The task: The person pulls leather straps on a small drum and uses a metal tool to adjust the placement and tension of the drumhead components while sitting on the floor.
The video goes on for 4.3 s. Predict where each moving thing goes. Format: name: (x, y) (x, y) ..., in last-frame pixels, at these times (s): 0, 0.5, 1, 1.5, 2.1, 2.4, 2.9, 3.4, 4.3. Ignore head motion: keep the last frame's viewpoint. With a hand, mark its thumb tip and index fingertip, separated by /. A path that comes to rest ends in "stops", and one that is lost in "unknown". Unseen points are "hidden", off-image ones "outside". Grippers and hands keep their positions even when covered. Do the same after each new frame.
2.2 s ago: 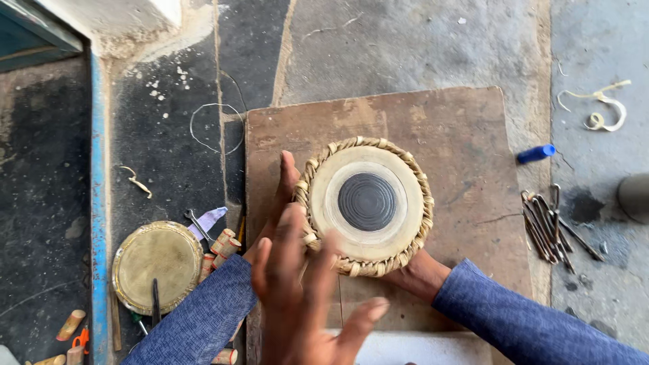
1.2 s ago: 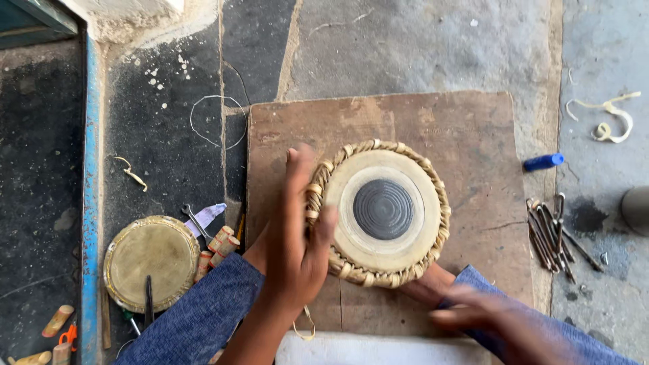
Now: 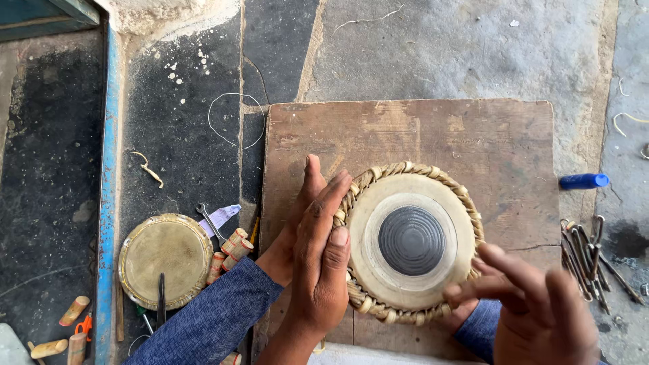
small tabla drum with leather straps: (409, 242) (402, 241) (405, 262) (400, 249) (428, 260) (421, 228) (405, 197) (412, 218) (409, 190)
left hand: (335, 229)/(341, 180) (332, 231)/(337, 183) (341, 257)/(344, 200) (339, 255)/(362, 204) (435, 355)/(425, 280) (466, 317)/(478, 265) (452, 235)/(455, 173) (439, 253)/(454, 199) (415, 230)/(417, 191)
right hand: (484, 331)/(493, 262) (412, 328)/(403, 275) (439, 321)/(447, 270) (413, 259)/(416, 224) (406, 251)/(406, 212) (405, 249)/(404, 206) (437, 314)/(444, 285) (429, 317)/(428, 311) (445, 322)/(434, 341)

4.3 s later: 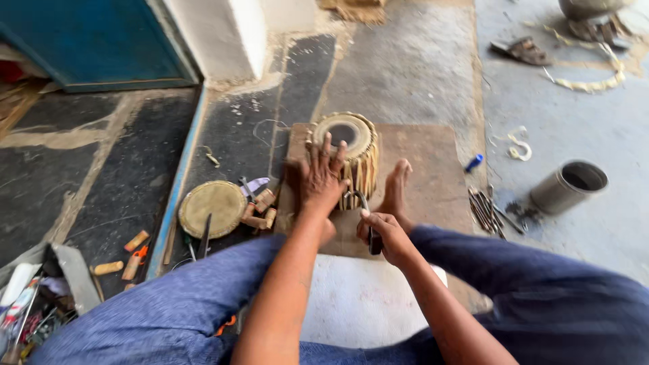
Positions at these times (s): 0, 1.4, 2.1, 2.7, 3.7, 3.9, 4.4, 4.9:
small tabla drum with leather straps: (344, 158) (347, 149) (339, 142) (337, 144) (342, 139) (340, 147) (339, 156) (340, 164)
metal hook tool: (368, 217) (360, 208) (359, 200) (355, 180) (361, 203) (361, 213) (358, 195) (360, 223)
left hand: (349, 183)/(342, 140) (363, 180)/(337, 138) (352, 170)/(341, 171) (341, 166)/(335, 167) (353, 185)/(351, 199) (355, 189)/(353, 198) (352, 178)/(347, 185) (346, 179)/(340, 186)
right hand: (364, 213)/(362, 232) (364, 221)/(363, 250) (343, 223)/(351, 244) (335, 218)/(344, 223) (356, 220)/(359, 242) (349, 231)/(354, 254) (340, 230)/(343, 230) (344, 246)/(357, 257)

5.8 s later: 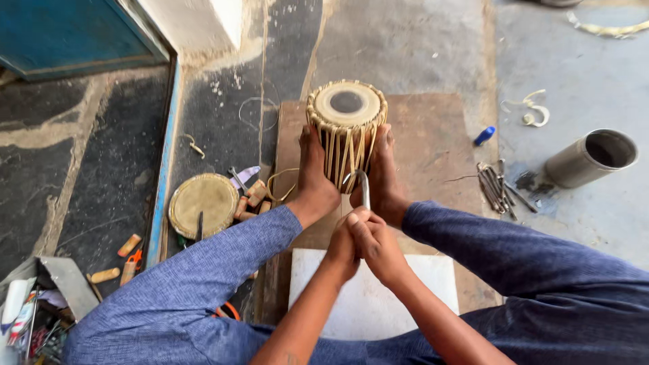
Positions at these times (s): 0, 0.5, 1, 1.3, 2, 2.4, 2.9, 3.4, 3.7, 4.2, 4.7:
small tabla drum with leather straps: (346, 132) (340, 118) (335, 115) (334, 119) (334, 127) (337, 126) (332, 112) (334, 116) (343, 122) (343, 122) (340, 112)
metal hook tool: (365, 201) (358, 194) (351, 198) (355, 163) (363, 215) (364, 220) (357, 161) (358, 192) (363, 188) (362, 208) (358, 195)
left hand: (362, 213)/(368, 221) (358, 126)/(335, 82) (344, 139)/(336, 141) (339, 144)/(332, 146) (357, 176)/(354, 181) (361, 179)/(347, 182) (343, 142)/(339, 156) (328, 143)/(322, 144) (357, 172)/(308, 121) (351, 151)/(315, 109) (354, 135)/(331, 101)
right hand: (353, 218)/(355, 241) (338, 212)/(352, 237) (328, 220)/(341, 236) (328, 204)/(337, 207) (359, 215)/(362, 239) (355, 233)/(361, 258) (341, 191)/(345, 192) (341, 210)/(350, 229) (350, 198)/(345, 219) (355, 215)/(356, 244) (333, 216)/(348, 239)

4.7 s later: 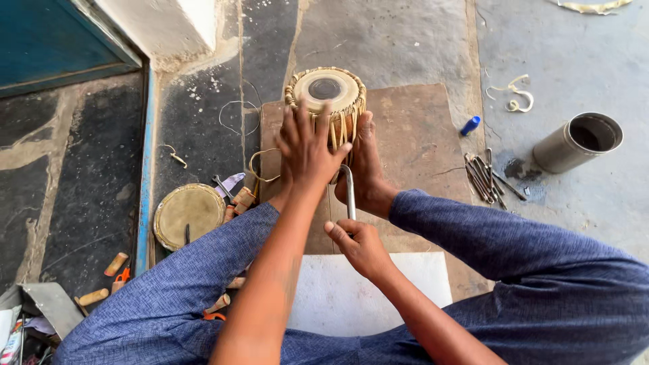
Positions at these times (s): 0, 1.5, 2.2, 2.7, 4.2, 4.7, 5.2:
small tabla drum with leather straps: (326, 117) (336, 154) (324, 120) (326, 119) (322, 116) (326, 112) (321, 114)
metal hook tool: (351, 201) (358, 233) (352, 173) (353, 174) (351, 200) (354, 184) (353, 193)
left hand: (342, 139)/(316, 106) (345, 179)/(307, 143) (337, 147)/(332, 159) (336, 140)/(330, 149) (343, 128)/(321, 92) (339, 141)/(331, 151) (329, 139)/(322, 147)
right hand: (327, 225)/(344, 247) (358, 228)/(352, 245) (331, 214)/(338, 214) (331, 199)/(342, 204) (339, 215)/(352, 242) (329, 216)/(343, 225) (344, 202)/(355, 224)

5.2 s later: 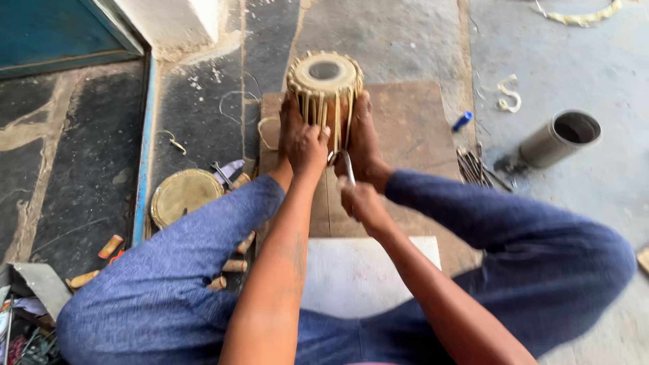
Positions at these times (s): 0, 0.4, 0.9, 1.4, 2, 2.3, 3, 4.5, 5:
small tabla drum with leather straps: (324, 99) (336, 101) (336, 101) (329, 102) (338, 112) (338, 112) (331, 88) (336, 112) (330, 102)
metal hook tool: (350, 177) (354, 179) (361, 197) (350, 162) (356, 170) (348, 161) (352, 181) (360, 191) (360, 194)
left hand: (329, 126)/(322, 133) (346, 142)/(306, 93) (332, 145)/(327, 149) (340, 134)/(337, 143) (347, 156)/(361, 166) (349, 167)/(331, 148) (350, 113)/(332, 75) (345, 151)/(302, 104) (350, 147)/(342, 141)
right hand: (341, 186)/(350, 208) (355, 175)/(347, 197) (356, 210)/(360, 234) (323, 196)/(329, 193) (343, 169)/(342, 189) (332, 170)/(335, 192) (326, 211)/(356, 224) (359, 193)/(360, 216) (356, 205)/(364, 224)

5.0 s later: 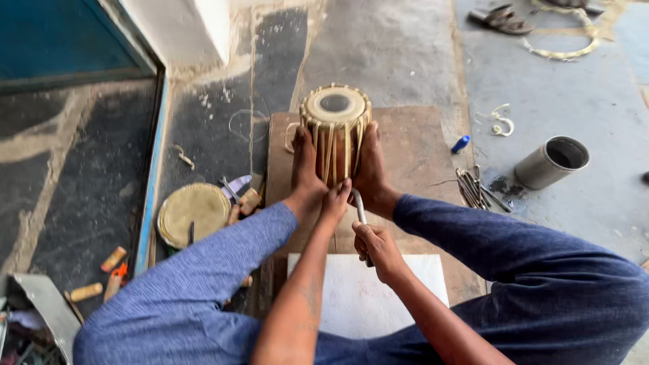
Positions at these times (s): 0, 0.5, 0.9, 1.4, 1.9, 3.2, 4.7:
small tabla drum with leather straps: (336, 133) (337, 145) (338, 132) (337, 124) (342, 126) (331, 132) (326, 118)
metal hook tool: (361, 219) (360, 189) (359, 200) (354, 195) (360, 199) (356, 202) (345, 197)
left hand: (350, 176)/(343, 171) (347, 171)/(346, 180) (337, 153)/(333, 160) (355, 131)/(350, 137) (350, 135)/(349, 137) (345, 160)/(338, 167) (335, 140)/(334, 139)
right hand: (358, 229)/(365, 248) (334, 224)/(342, 226) (338, 213)/(353, 227) (338, 220)/(352, 229) (345, 223)/(358, 232) (340, 234)/(349, 237) (333, 219)/(347, 226)

